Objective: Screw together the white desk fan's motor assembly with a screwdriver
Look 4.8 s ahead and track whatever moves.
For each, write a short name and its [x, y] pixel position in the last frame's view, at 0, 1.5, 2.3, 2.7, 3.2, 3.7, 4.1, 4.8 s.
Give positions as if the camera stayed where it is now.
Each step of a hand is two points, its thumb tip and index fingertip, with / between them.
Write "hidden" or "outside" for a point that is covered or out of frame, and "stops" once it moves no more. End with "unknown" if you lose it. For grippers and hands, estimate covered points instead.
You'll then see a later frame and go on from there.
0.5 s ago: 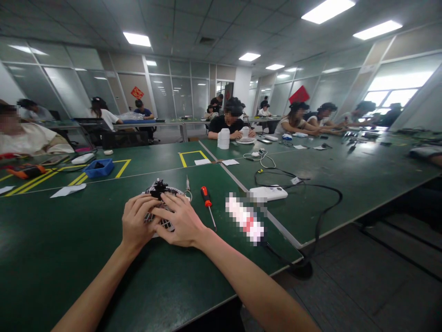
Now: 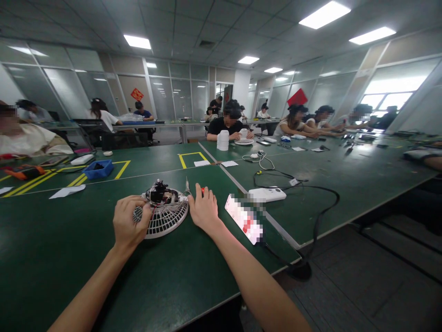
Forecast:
red and black screwdriver: hidden [197, 206] [198, 190] [197, 191] [196, 192] [198, 189] stops
left hand: [147, 204]/[146, 208] [156, 205]/[155, 206] [157, 205]/[156, 201] [157, 204]/[156, 201] [158, 204]/[157, 203] [163, 207]/[161, 205] [159, 204]/[159, 203] [167, 198]/[148, 177]
right hand: [190, 196]/[197, 185] [192, 205]/[195, 200] [202, 185]/[210, 185] [201, 186]/[210, 185] [202, 187]/[210, 186] [203, 184]/[212, 182] [199, 183]/[208, 183] [205, 187]/[210, 186]

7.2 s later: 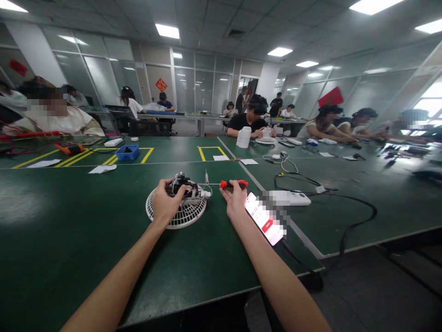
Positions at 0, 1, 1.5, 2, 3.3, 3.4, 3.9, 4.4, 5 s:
left hand: [184, 185]/[175, 181] [191, 184]/[173, 168] [190, 185]/[180, 174] [189, 187]/[175, 169] [189, 187]/[182, 170] [188, 187]/[182, 170] [190, 187]/[188, 169] [191, 185]/[188, 175] [190, 187]/[187, 175]
right hand: [230, 180]/[238, 183] [228, 175]/[236, 183] [227, 175]/[234, 182] [226, 175]/[234, 182] [225, 176]/[231, 178] [225, 175]/[230, 180] [226, 177]/[230, 181] stops

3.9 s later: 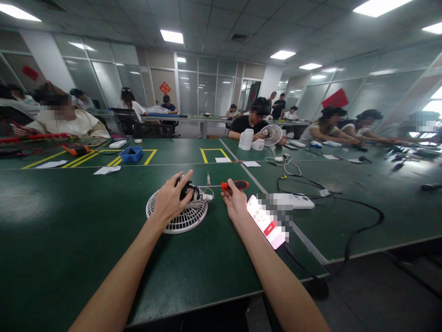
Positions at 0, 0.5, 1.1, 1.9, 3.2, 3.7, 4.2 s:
right hand: [228, 179]/[231, 184] [227, 178]/[229, 187] [224, 183]/[231, 186] [223, 182]/[228, 184] [222, 181]/[226, 183] [220, 182]/[223, 186] [221, 180]/[224, 187]

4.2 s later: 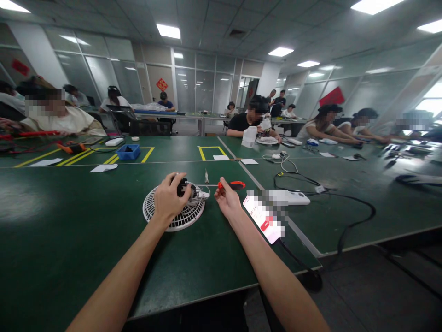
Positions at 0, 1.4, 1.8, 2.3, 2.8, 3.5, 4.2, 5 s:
right hand: [218, 177]/[222, 184] [221, 179]/[225, 182] [220, 180]/[227, 181] [221, 180]/[227, 180] [222, 177]/[227, 180] [228, 177]/[228, 180] [226, 178]/[228, 181] [225, 180]/[231, 180]

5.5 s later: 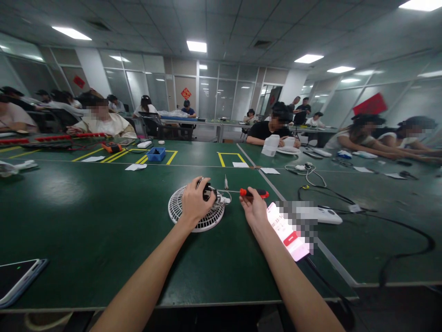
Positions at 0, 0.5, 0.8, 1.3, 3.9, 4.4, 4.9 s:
white fan grille with motor assembly: [198, 206] [198, 205] [198, 205] [198, 205] hidden hidden [96, 206]
red and black screwdriver: [245, 193] [245, 193] [245, 193] [247, 194] [244, 215] [247, 209] [247, 209]
right hand: [247, 187]/[252, 190] [247, 186]/[251, 191] [248, 187]/[252, 191] [251, 188]/[254, 191] [241, 204]/[238, 196] stops

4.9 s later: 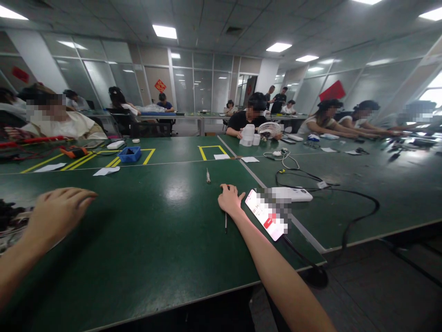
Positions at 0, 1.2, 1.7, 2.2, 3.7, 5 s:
white fan grille with motor assembly: [14, 226] [14, 226] [54, 218] [75, 214] [178, 167] [172, 175]
red and black screwdriver: [226, 212] [226, 212] [226, 212] [226, 212] [226, 212] [231, 196]
right hand: [224, 196]/[220, 188] [212, 196]/[211, 188] [190, 208]/[195, 196] [191, 208]/[197, 195] [188, 203]/[181, 199] [223, 201]/[230, 187]

